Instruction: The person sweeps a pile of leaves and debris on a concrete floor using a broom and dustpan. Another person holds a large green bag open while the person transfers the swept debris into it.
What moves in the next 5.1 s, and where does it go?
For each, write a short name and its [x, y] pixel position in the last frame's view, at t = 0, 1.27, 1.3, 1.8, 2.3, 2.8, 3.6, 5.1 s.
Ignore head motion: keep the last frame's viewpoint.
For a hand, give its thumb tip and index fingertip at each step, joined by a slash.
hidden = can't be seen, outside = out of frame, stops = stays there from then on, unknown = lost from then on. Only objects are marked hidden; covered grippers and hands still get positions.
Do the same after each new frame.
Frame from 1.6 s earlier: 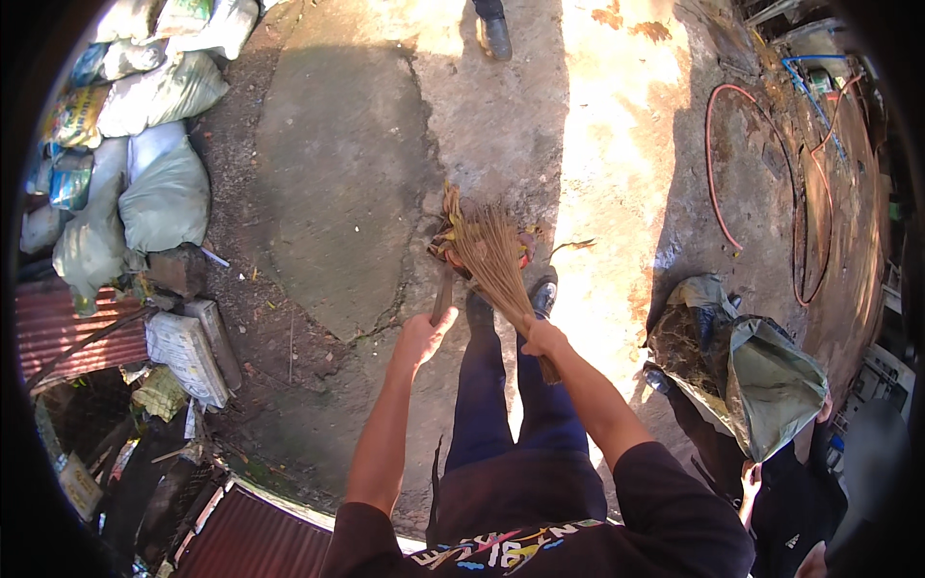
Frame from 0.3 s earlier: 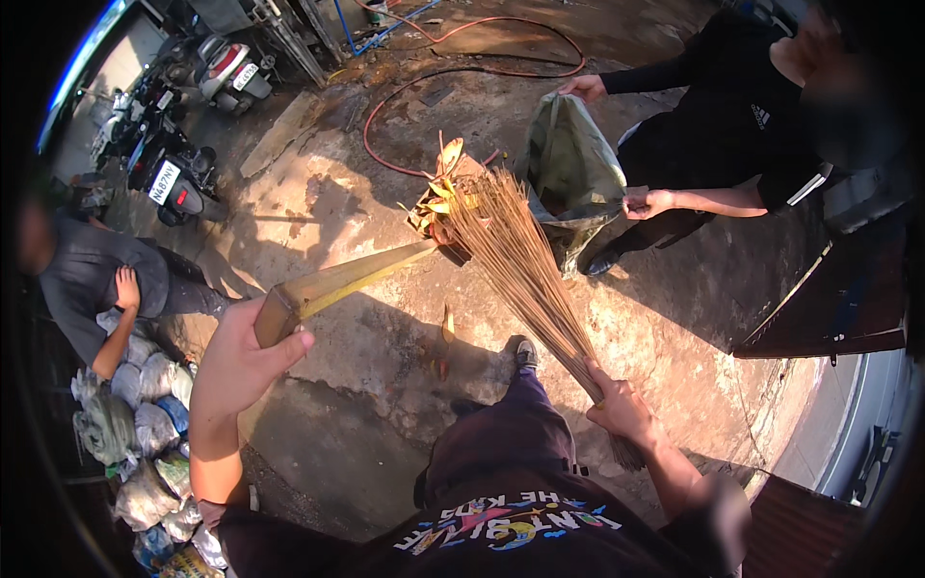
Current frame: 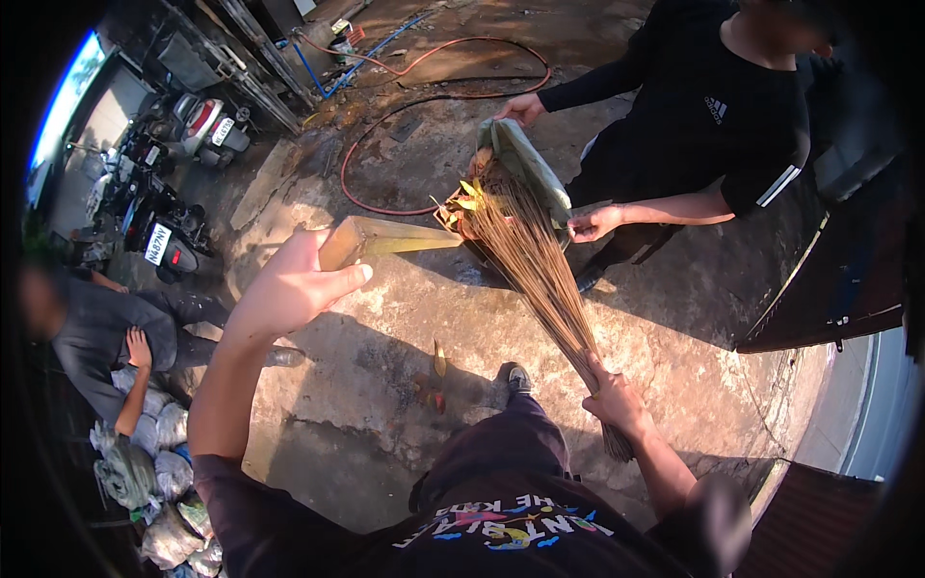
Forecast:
stick broom: [549, 289] [567, 312] [565, 310] [567, 318] [566, 328] [563, 304] [564, 296] [446, 404]
dustpan with long wooden handle: [481, 243] [579, 243] [578, 244] [568, 256] [557, 264] [547, 265] [510, 278] [377, 447]
pile of dry leaves and debris: [465, 199] hidden hidden hidden hidden hidden [447, 376] [447, 376]
left hand: [368, 274]/[362, 267] [651, 139]/[650, 134] [648, 141]/[648, 136] [630, 138]/[625, 127] [587, 104]/[583, 97] [541, 71]/[528, 59] [408, 90]/[385, 91] [384, 499]/[380, 496]
right hand: [590, 401]/[597, 350] [562, 383]/[577, 347] [557, 382]/[574, 348] [564, 381]/[565, 349] [568, 399]/[566, 357] [559, 382]/[572, 341] [582, 380]/[584, 336] [456, 427]/[458, 416]

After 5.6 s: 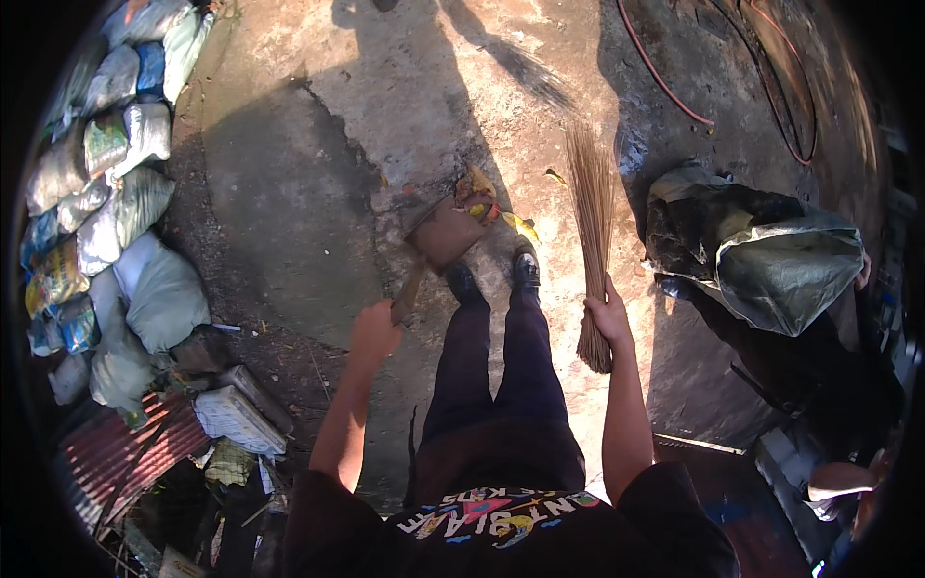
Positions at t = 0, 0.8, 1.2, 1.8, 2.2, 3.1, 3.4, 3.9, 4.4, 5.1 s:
stick broom: [593, 249] [602, 292] [539, 285] [525, 289] [535, 287] [509, 193] [494, 251] [507, 240] [508, 282] [490, 284]
dustpan with long wooden handle: [444, 236] [459, 274] [456, 284] [435, 290] [441, 284] [432, 285] [425, 287] [419, 290] [420, 306] [404, 320]
pile of dry leaves and debris: [477, 198] [477, 198] [477, 198] [477, 198] [477, 198] [477, 198] [435, 230] [410, 255] [393, 288] [388, 299]
left hand: [395, 325]/[393, 313] [412, 370]/[399, 360] [434, 359]/[422, 347] [469, 359]/[459, 356] [478, 354]/[466, 349] [460, 358]/[450, 355] [462, 363]/[453, 362] [468, 365]/[453, 361] [469, 371]/[456, 367] [453, 372]/[439, 363]
right hand: [589, 300]/[607, 272] [602, 344]/[615, 319] [527, 309]/[531, 301] [540, 336]/[542, 308] [532, 320]/[541, 297] [521, 242]/[527, 202] [536, 299]/[527, 262] [540, 294]/[535, 253] [549, 344]/[545, 301] [540, 331]/[526, 295]

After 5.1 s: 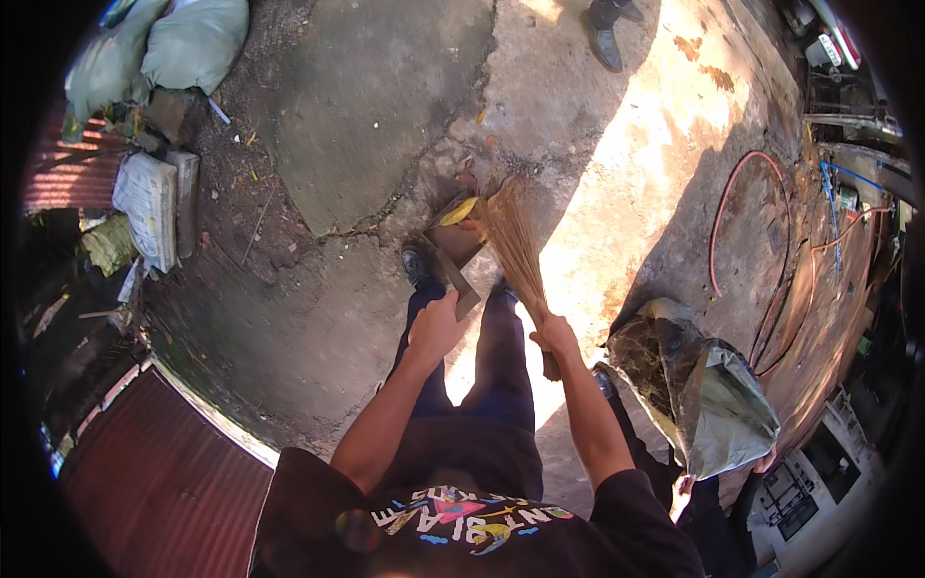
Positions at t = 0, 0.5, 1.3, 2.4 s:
stick broom: [522, 269] [539, 277] [539, 179] [551, 200]
dustpan with long wooden handle: [455, 237] [452, 230] [422, 227] [411, 221]
pile of dry leaves and debris: [467, 207] [443, 208] [443, 208] [408, 207]
left hand: [464, 317]/[453, 299] [447, 325]/[437, 309] [424, 318]/[413, 306] [415, 325]/[402, 310]
right hand: [534, 336]/[542, 300] [530, 342]/[552, 310] [539, 237]/[558, 200] [546, 257]/[565, 225]

